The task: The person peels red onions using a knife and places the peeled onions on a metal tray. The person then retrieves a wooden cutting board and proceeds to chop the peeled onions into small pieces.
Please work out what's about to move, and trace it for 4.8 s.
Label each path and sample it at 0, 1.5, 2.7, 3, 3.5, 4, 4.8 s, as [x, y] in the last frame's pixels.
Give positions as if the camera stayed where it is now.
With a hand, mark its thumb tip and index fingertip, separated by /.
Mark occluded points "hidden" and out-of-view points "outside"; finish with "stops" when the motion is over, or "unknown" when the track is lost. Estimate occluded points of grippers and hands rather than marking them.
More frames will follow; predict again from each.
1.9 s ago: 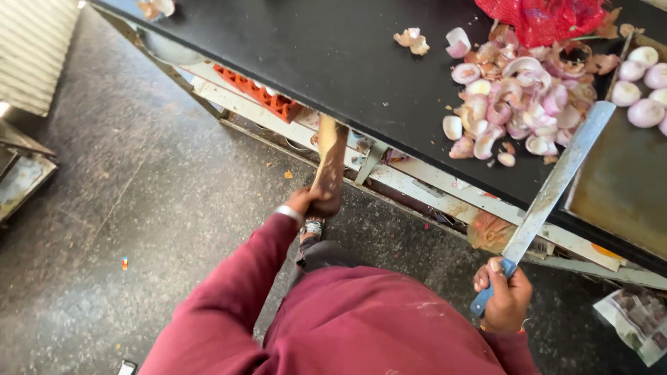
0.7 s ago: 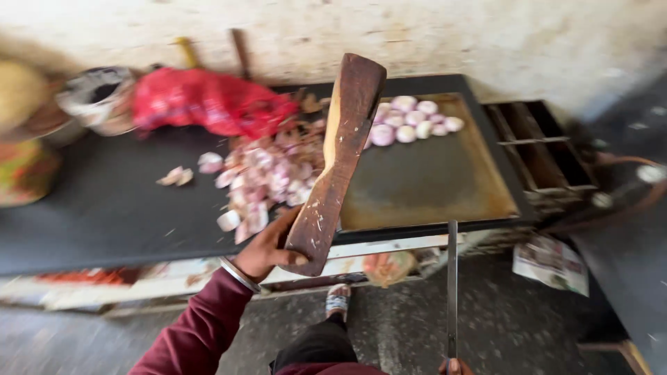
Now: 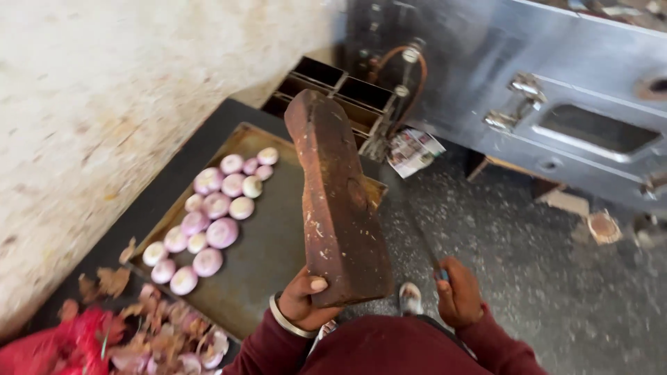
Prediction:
long knife with blue handle: [422, 240] [480, 186] [424, 109] [451, 151] [483, 174] [458, 198] [465, 212]
wooden cutting board: [339, 203] [415, 178] [381, 198] [383, 196] [352, 214] [309, 232] [341, 209]
left hand: [321, 284]/[347, 245] [458, 157]/[516, 151] [440, 183]/[480, 177] [436, 183]/[487, 171] [423, 226]/[425, 217] [317, 299]/[279, 238] [309, 285]/[261, 233]
right hand: [443, 280]/[438, 270] [509, 186]/[468, 198] [461, 173]/[441, 195] [466, 175]/[446, 199] [498, 192]/[492, 218] [471, 205]/[471, 230] [476, 203]/[476, 226]

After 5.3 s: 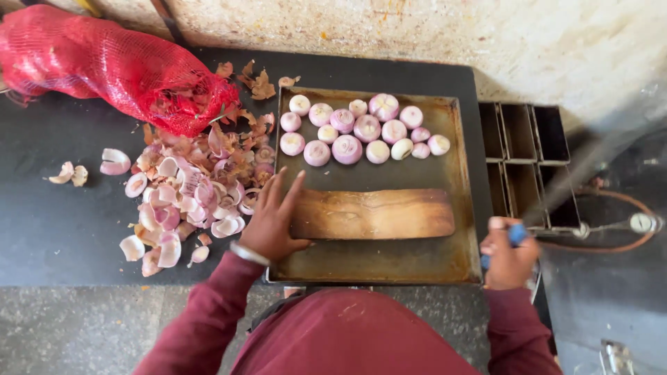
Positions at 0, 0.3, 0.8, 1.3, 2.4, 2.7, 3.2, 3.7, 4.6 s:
long knife with blue handle: [563, 182] [489, 179] [511, 147] [537, 148] [373, 217] [354, 190] [332, 180] [319, 194] [315, 183]
peeled red onion: [317, 153] [317, 153] [317, 153] [317, 153] [303, 148] [314, 207] [322, 212] stops
metal tray: [372, 185] [377, 191] [391, 190] [393, 187] [336, 182] stops
left hand: [309, 245]/[300, 174] [328, 259]/[282, 216] [345, 257]/[299, 225] [329, 261]/[301, 219] [301, 164]/[294, 142] [306, 226]/[308, 193] [313, 224]/[306, 214] [308, 215]/[305, 211] [316, 220]/[307, 213]
right hand: [499, 227]/[500, 230] [472, 234]/[482, 219] [488, 220]/[490, 206] [493, 223]/[491, 220] [361, 283]/[364, 285] [362, 257]/[366, 253] [358, 242]/[371, 244] [348, 243]/[364, 246] [346, 233]/[362, 235]

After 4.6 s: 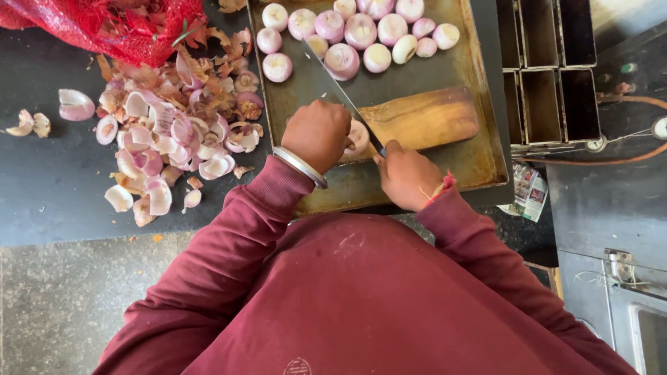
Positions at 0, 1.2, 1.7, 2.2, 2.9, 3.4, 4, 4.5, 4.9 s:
long knife with blue handle: [344, 99] [339, 99] [345, 99] [344, 82] [343, 74] [336, 93] [337, 92] [342, 90] [335, 96]

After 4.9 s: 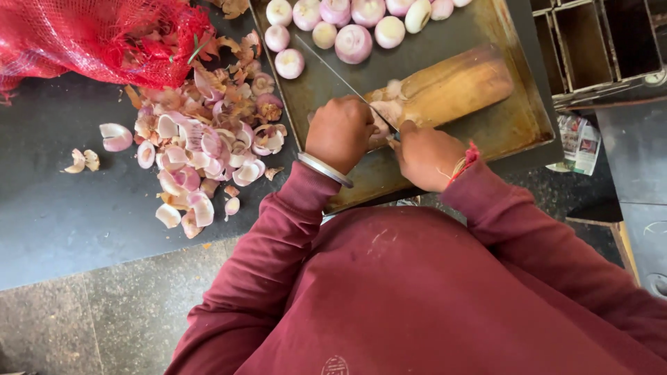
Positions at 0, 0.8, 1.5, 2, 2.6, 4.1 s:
long knife with blue handle: [346, 85] [354, 73] [340, 86] [341, 73] [341, 81] [338, 82]
right hand: [399, 143]/[417, 138] [402, 140]/[418, 135] [394, 143]/[410, 137] [393, 144]/[408, 136] [390, 143]/[407, 138] [387, 147]/[403, 141]

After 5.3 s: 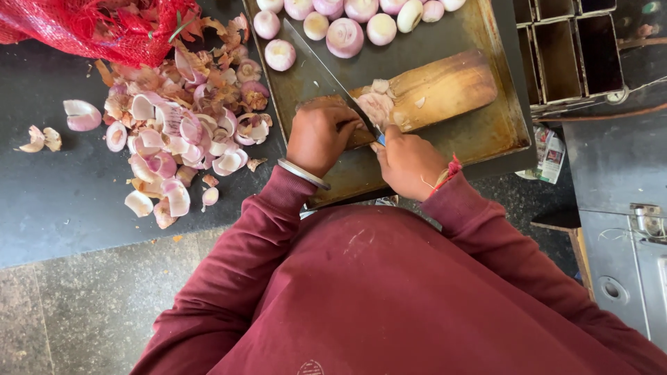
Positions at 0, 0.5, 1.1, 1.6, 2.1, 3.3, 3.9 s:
long knife with blue handle: [332, 80] [332, 74] [326, 78] [410, 50] [407, 77] [347, 79] [362, 103]
left hand: [355, 125]/[355, 117] [353, 125]/[354, 115] [353, 126]/[354, 117] [363, 132]/[356, 99] [373, 136]/[370, 80] [370, 138]/[356, 112] [360, 136]/[353, 123]
right hand: [378, 145]/[393, 141] [378, 145]/[394, 140] [376, 146]/[394, 142] [423, 125]/[438, 130] [429, 158]/[442, 165] [393, 147]/[407, 144] [394, 144]/[410, 140]

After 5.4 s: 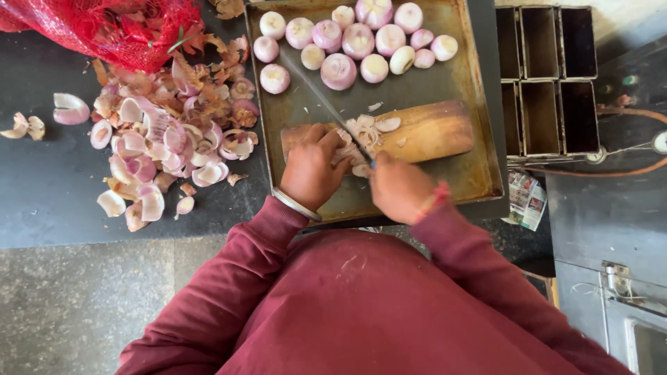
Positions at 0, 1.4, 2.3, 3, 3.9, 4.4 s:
long knife with blue handle: [328, 106] [328, 95] [322, 114] [406, 107] [387, 117] [365, 136]
peeled red onion: [356, 141] [356, 141] [360, 134] [355, 148] [348, 159] [349, 153]
left hand: [350, 161]/[342, 146] [348, 160]/[340, 155] [348, 159]/[343, 154] [362, 181]/[320, 127] [346, 196]/[327, 134] [346, 177]/[342, 135]
right hand: [375, 168]/[390, 166] [371, 170]/[386, 165] [367, 177]/[381, 173] [427, 185]/[438, 186] [418, 190]/[431, 187] [402, 194]/[415, 193]

